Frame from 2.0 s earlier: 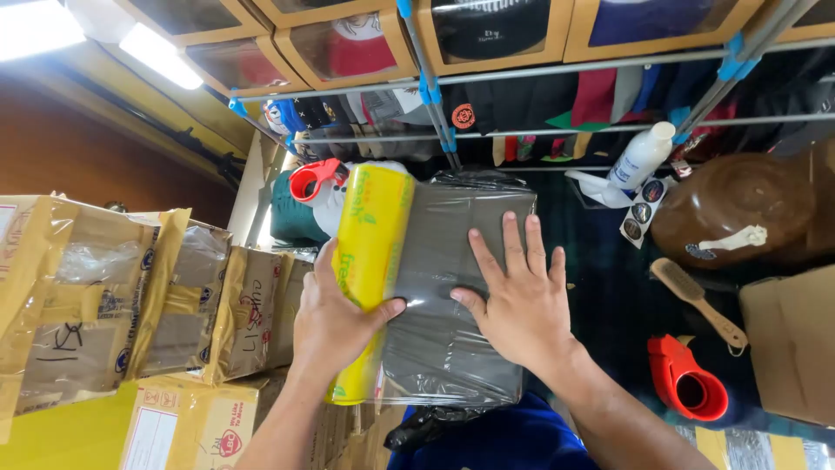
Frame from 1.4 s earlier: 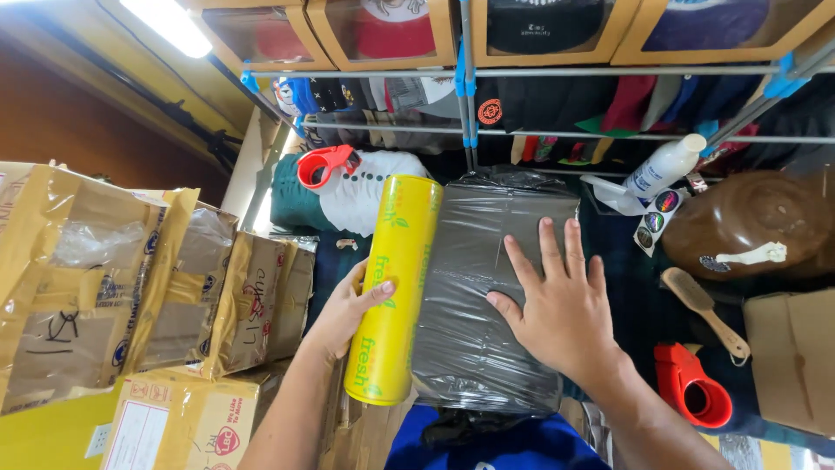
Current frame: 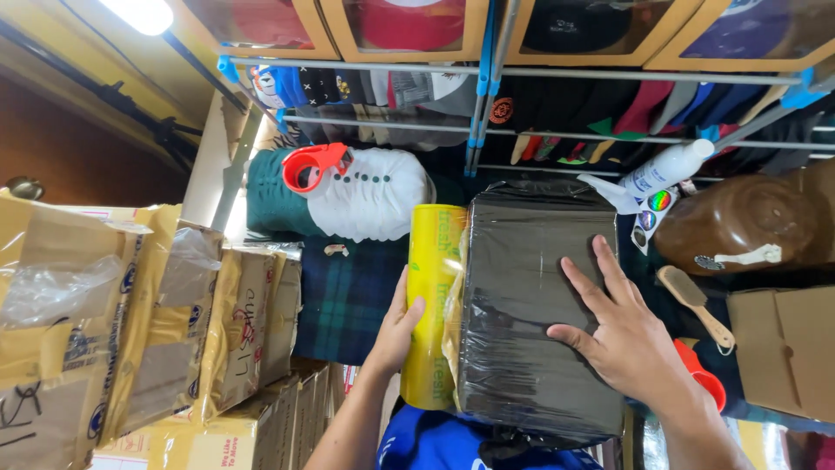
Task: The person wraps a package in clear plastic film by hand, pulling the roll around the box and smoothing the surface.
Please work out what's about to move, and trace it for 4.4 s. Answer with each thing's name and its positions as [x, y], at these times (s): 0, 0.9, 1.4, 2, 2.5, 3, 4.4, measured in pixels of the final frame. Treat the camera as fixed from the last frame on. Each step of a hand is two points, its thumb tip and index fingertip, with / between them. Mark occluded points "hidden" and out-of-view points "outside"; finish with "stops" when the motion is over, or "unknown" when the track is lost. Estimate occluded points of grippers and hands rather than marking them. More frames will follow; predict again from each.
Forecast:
yellow cling film roll: [434, 307] [599, 316] [562, 328] [465, 315] [485, 318] [447, 315] [484, 320]
black wrapped package: [541, 311] [655, 314] [672, 313] [651, 318] [640, 315] [634, 317] [632, 315]
left hand: [422, 299]/[416, 263] [606, 350]/[564, 315] [579, 356]/[582, 324] [505, 341]/[418, 288] [490, 309]/[478, 307] [473, 310]/[411, 286] [504, 302]/[485, 290]
right hand: [554, 329]/[566, 260] [646, 322]/[697, 263] [607, 324]/[649, 261] [580, 340]/[621, 265] [589, 347]/[623, 269] [602, 348]/[639, 272] [711, 320]/[760, 270]

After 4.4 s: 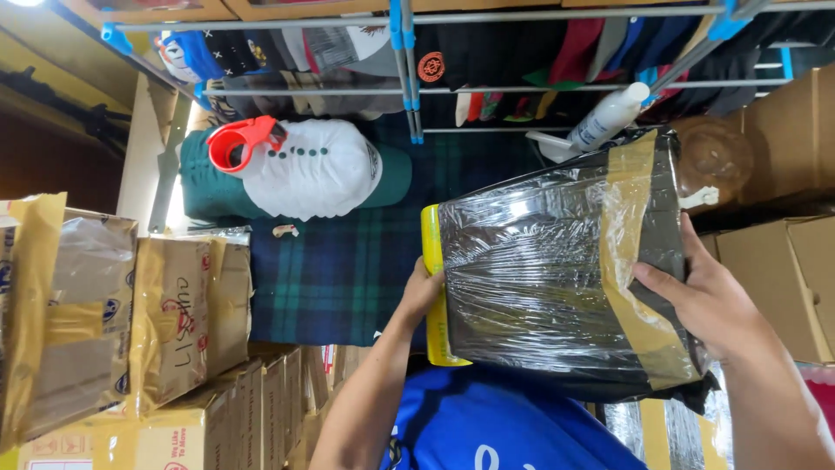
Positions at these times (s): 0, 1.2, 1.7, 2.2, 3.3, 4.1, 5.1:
yellow cling film roll: [436, 287] [351, 301] [347, 300] [376, 304] [431, 288] [402, 282] [501, 255]
black wrapped package: [568, 268] [475, 288] [471, 286] [501, 290] [539, 263] [514, 265] [591, 251]
left hand: [452, 267]/[438, 257] [348, 287]/[338, 276] [354, 295]/[328, 280] [374, 302]/[362, 281] [444, 270]/[415, 233] [430, 274]/[354, 237] [503, 265]/[511, 249]
right hand: [638, 265]/[688, 211] [508, 258]/[560, 230] [528, 247]/[569, 221] [560, 238]/[602, 213] [518, 254]/[532, 176] [483, 293]/[488, 212] [572, 228]/[600, 170]

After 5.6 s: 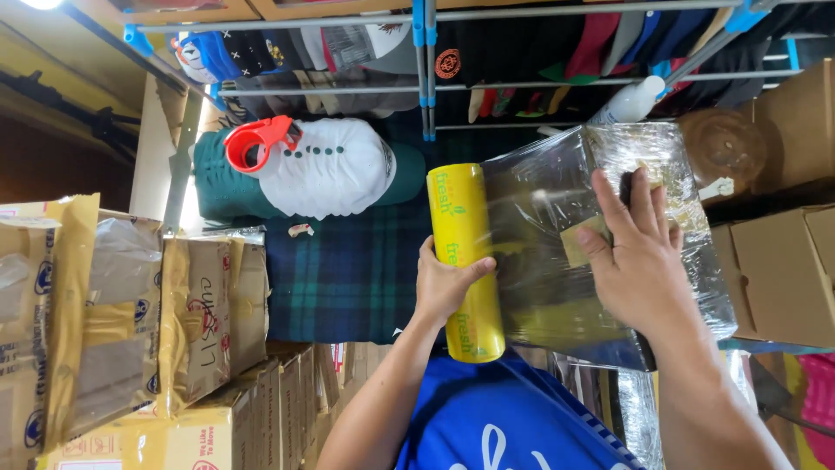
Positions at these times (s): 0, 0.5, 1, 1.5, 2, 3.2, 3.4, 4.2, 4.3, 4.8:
yellow cling film roll: [466, 262] [453, 264] [443, 271] [466, 265] [426, 264] [382, 273] [381, 271] [381, 269] [384, 270] [388, 274]
black wrapped package: [611, 248] [592, 248] [574, 252] [593, 250] [528, 271] [508, 263] [506, 260] [496, 263] stops
left hand: [492, 259]/[432, 237] [450, 266]/[445, 247] [459, 269]/[422, 260] [457, 268]/[469, 251] [452, 266]/[411, 245] [409, 268]/[359, 257] [389, 262]/[339, 242] [436, 281]/[418, 226] [398, 268]/[368, 222] [359, 265]/[396, 268]
right hand: [582, 226]/[598, 169] [586, 222]/[597, 169] [567, 231]/[579, 177] [645, 214]/[686, 157] [603, 262]/[614, 229] [531, 256]/[551, 222] [524, 255]/[549, 218] [523, 280]/[565, 247] [524, 277]/[564, 246] [556, 235]/[602, 215]

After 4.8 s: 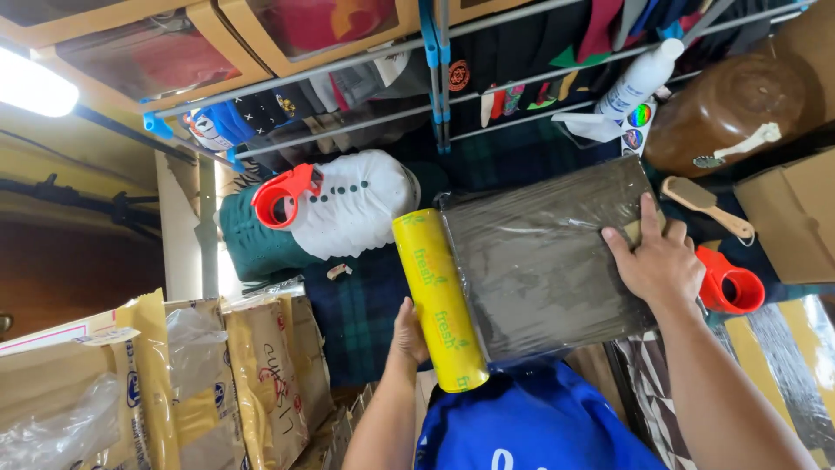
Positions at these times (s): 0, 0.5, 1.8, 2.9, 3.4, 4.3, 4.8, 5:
yellow cling film roll: [440, 300] [454, 304] [609, 266] [443, 285] [496, 285] [552, 293] [667, 274] [675, 272]
black wrapped package: [551, 264] [575, 262] [703, 241] [629, 255] [634, 256] [562, 257] [557, 278] [560, 275]
left hand: [411, 299]/[445, 292] [429, 293]/[471, 288] [670, 258]/[545, 224] [495, 277]/[384, 258] [491, 272]/[492, 260] [582, 322]/[526, 258] [717, 263]/[648, 265] [718, 270]/[632, 263]
right hand: [610, 225]/[651, 194] [633, 216]/[662, 186] [669, 258]/[656, 193] [659, 258]/[618, 228] [698, 237]/[649, 217] [638, 273]/[602, 259] [685, 247]/[661, 221] [691, 242]/[655, 216]

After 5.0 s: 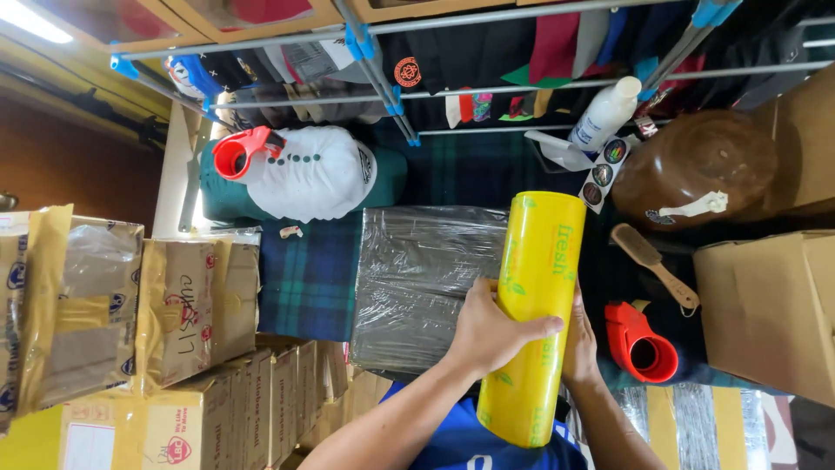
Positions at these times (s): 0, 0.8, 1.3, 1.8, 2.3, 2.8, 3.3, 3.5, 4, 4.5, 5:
yellow cling film roll: [531, 317] [430, 277] [439, 283] [371, 268] [356, 271] [323, 245] [290, 250] [320, 260] [336, 280] stops
black wrapped package: [444, 290] [457, 297] [461, 297] [460, 294] [460, 297] [448, 295] [448, 296] [450, 296] [440, 294] [430, 293] [439, 291]
left hand: [557, 327]/[507, 297] [462, 293]/[394, 230] [465, 305]/[426, 277] [413, 280]/[327, 220] [376, 296]/[337, 258] [354, 272]/[294, 217] [318, 252]/[271, 222] [338, 260]/[300, 234] [349, 270]/[314, 255] [374, 261]/[352, 211] [338, 243]/[323, 215]
right hand: [569, 293]/[558, 259] [540, 296]/[550, 262] [495, 280]/[513, 238] [470, 286]/[506, 239] [470, 283]/[509, 235] [473, 284]/[510, 238] [473, 285]/[511, 240] [472, 287]/[512, 242] [470, 281]/[499, 233] [398, 313]/[455, 270] [487, 333]/[545, 308]

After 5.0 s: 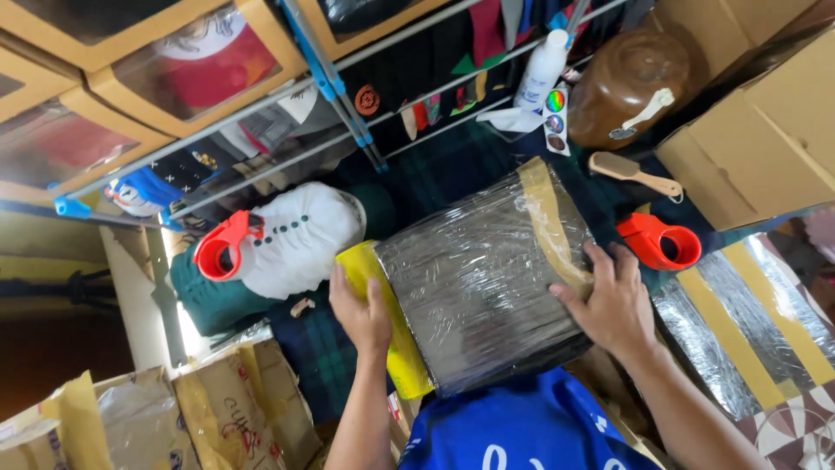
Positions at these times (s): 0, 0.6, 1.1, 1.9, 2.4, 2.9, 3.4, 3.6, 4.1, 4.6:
yellow cling film roll: [385, 321] [386, 319] [412, 318] [476, 292] [371, 286] [417, 280] [413, 320] [409, 354] [427, 368] [309, 330]
black wrapped package: [488, 277] [496, 272] [542, 268] [596, 243] [554, 258] [552, 248] [542, 281] [538, 264] [528, 289] [516, 297]
left hand: [371, 282]/[341, 264] [393, 322]/[388, 311] [405, 342]/[429, 314] [496, 313]/[475, 280] [429, 299]/[311, 286] [420, 277]/[409, 264] [399, 338]/[415, 312] [434, 398]/[411, 335] [465, 372]/[411, 321] [380, 350]/[230, 320]
right hand: [553, 288]/[589, 241] [562, 272]/[599, 240] [622, 251]/[639, 251] [526, 187]/[501, 133] [477, 203]/[485, 179] [482, 200]/[489, 179] [491, 198]/[480, 177] [475, 146]/[455, 145] [477, 255]/[443, 166] [503, 307]/[474, 211]

